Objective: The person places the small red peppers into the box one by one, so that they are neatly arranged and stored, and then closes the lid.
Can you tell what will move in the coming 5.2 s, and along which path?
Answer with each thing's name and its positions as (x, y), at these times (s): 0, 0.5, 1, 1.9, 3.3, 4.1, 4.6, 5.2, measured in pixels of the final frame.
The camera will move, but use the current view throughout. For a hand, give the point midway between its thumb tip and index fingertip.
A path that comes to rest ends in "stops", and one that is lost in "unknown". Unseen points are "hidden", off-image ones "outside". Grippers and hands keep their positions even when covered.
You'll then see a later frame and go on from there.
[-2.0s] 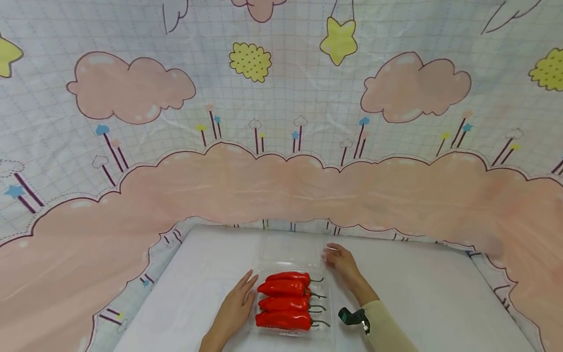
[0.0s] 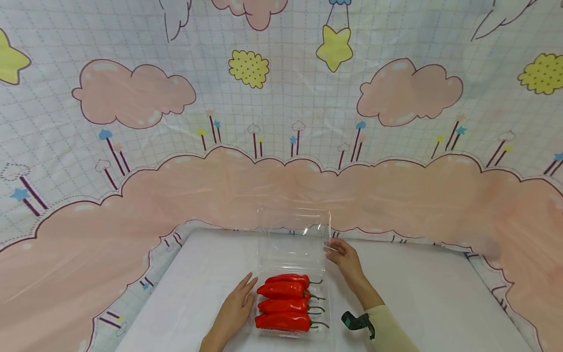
left hand: (250, 285) (251, 284) (244, 275) (240, 234) (246, 233) (241, 244) (242, 255) (245, 259)
right hand: (322, 249) (321, 250) (322, 252) (322, 253) (330, 241) (327, 250) (327, 257) (328, 260)

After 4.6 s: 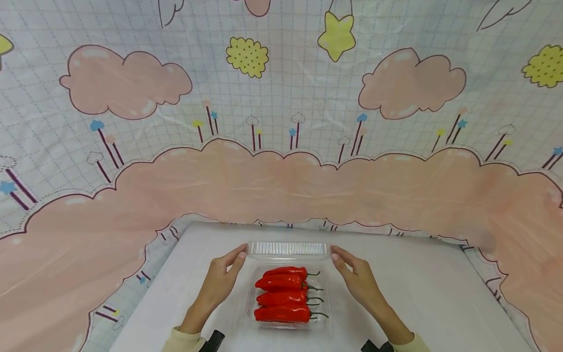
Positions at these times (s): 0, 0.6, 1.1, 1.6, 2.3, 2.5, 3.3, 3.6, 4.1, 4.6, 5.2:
clear plastic clamshell box of red peppers: (289, 286) (291, 284) (299, 278) (310, 271) (316, 266) stops
left hand: (240, 250) (244, 254) (253, 255) (266, 251) (275, 260) (275, 262) (273, 271) (273, 273) stops
right hand: (326, 251) (327, 255) (333, 256) (343, 255) (349, 260) (348, 263) (347, 273) (347, 275) stops

